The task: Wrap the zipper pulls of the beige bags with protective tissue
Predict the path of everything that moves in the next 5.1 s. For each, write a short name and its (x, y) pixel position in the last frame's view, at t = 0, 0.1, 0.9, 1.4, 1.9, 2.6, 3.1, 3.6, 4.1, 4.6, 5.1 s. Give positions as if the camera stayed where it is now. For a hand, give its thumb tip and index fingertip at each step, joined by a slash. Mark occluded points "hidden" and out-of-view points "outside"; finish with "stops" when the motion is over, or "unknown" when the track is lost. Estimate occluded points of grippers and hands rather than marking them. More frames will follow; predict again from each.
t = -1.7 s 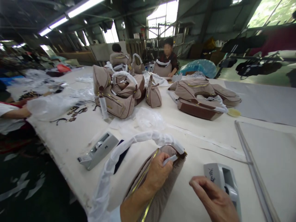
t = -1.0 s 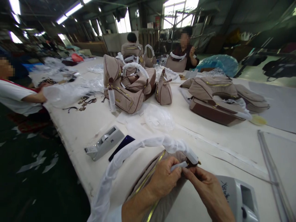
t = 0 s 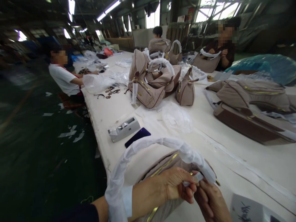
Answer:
beige handbag with wrapped handle: (164, 188) (164, 188) (164, 190) (167, 193) (167, 188) (170, 184) (166, 176) (173, 171) (177, 176) stops
small white tissue piece: (194, 179) (194, 179) (202, 184) (203, 187) (202, 182) (193, 174) (193, 174) (170, 150) (180, 156) (183, 160) (180, 160)
left hand: (197, 183)/(197, 183) (197, 184)/(197, 183) (207, 186)/(203, 190) (209, 191)/(204, 196) (203, 183)/(201, 185) (150, 182)/(154, 177) (147, 170)/(154, 166) (170, 146)/(169, 147) (180, 151)/(180, 153) (183, 152)/(180, 152) (179, 153)/(183, 155)
right hand: (199, 180)/(198, 191) (201, 183)/(200, 194) (207, 189)/(202, 198) (206, 189)/(205, 196) (211, 190)/(205, 187) unknown

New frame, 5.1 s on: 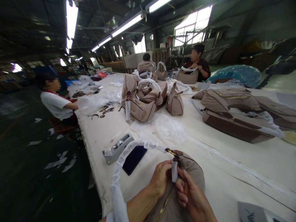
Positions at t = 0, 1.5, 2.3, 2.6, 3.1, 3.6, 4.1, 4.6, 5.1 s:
beige handbag with wrapped handle: (175, 192) (179, 199) (175, 195) (176, 189) (165, 192) (160, 211) (165, 216) (167, 216) (169, 213)
small white tissue piece: (174, 171) (179, 180) (177, 174) (172, 165) (192, 158) (197, 191) (198, 193) (198, 193) (195, 188)
left hand: (173, 164)/(177, 166) (182, 173)/(181, 173) (178, 167)/(177, 167) (173, 159)/(172, 160) (196, 156)/(194, 155) (197, 188)/(199, 184) (200, 189)/(203, 190) (204, 189)/(204, 192) (198, 185)/(198, 170)
right hand: (181, 169)/(173, 166) (190, 179)/(188, 178) (197, 173)/(197, 168) (181, 157)/(179, 143) (203, 158)/(199, 161) (201, 199)/(209, 185) (201, 200)/(204, 182) (205, 200)/(203, 179) (203, 194)/(201, 191)

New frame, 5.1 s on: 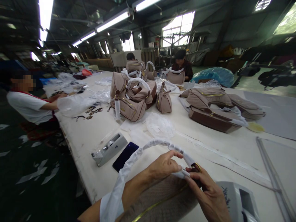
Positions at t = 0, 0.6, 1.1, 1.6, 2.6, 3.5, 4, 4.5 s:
beige handbag with wrapped handle: (160, 199) (167, 200) (167, 200) (168, 202) (166, 205) (165, 206) (164, 207) (159, 205)
small white tissue piece: (180, 174) (182, 173) (179, 174) (179, 183) (182, 186) (181, 186) (180, 186) (182, 191)
left hand: (182, 170)/(183, 159) (184, 176)/(185, 177) (186, 181)/(184, 177) (181, 174)/(186, 181) (187, 189)/(186, 192) (188, 188)/(183, 190) (187, 189)/(182, 191) (187, 194)/(185, 194)
right hand: (187, 178)/(186, 176) (188, 177)/(186, 173) (190, 182)/(185, 178) (195, 192)/(187, 185) outside outside outside unknown

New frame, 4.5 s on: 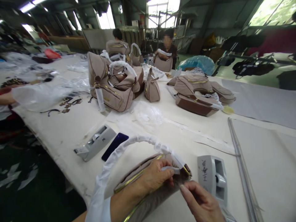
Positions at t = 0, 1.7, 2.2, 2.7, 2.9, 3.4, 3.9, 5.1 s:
beige handbag with wrapped handle: (150, 186) (149, 184) (148, 187) (144, 187) (142, 188) (140, 185) (143, 181) (146, 179)
small white tissue piece: (171, 170) (169, 167) (174, 175) (173, 178) (171, 177) (168, 172) (176, 168) (173, 177)
left hand: (175, 172)/(174, 172) (176, 169)/(174, 167) (181, 170)/(180, 168) (178, 173)/(180, 176) (178, 170)/(181, 176) (172, 165)/(172, 159) (173, 166)/(173, 165) (176, 167)/(173, 170)

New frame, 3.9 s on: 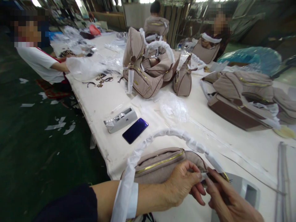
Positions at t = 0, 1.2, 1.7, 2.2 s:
small white tissue piece: (203, 177) (197, 183) (192, 176) (199, 172)
left hand: (204, 175)/(199, 172) (205, 177)/(199, 178) (198, 164)/(202, 178) (207, 168)/(203, 181)
right hand: (207, 186)/(208, 172) (212, 191)/(205, 179) (208, 194)/(208, 180) (217, 203)/(216, 192)

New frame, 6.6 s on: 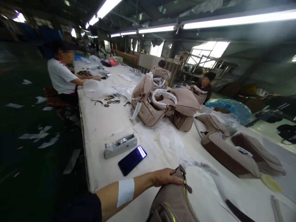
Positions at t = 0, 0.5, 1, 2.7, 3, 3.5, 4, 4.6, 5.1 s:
beige handbag with wrapped handle: (172, 202) (146, 207) (153, 209) (163, 181) (158, 188) (157, 206) (155, 214) (152, 218) (157, 221)
small white tissue piece: hidden hidden hidden (175, 156) (161, 185) (150, 189) (143, 199) (150, 202) (148, 196)
left hand: (183, 181)/(183, 182) (164, 181)/(164, 180) (169, 184)/(167, 180) (163, 186)/(161, 189) (158, 177)/(161, 188) (154, 187)/(151, 192) (146, 206)/(138, 203) (157, 201)/(149, 208) (154, 197)/(149, 199)

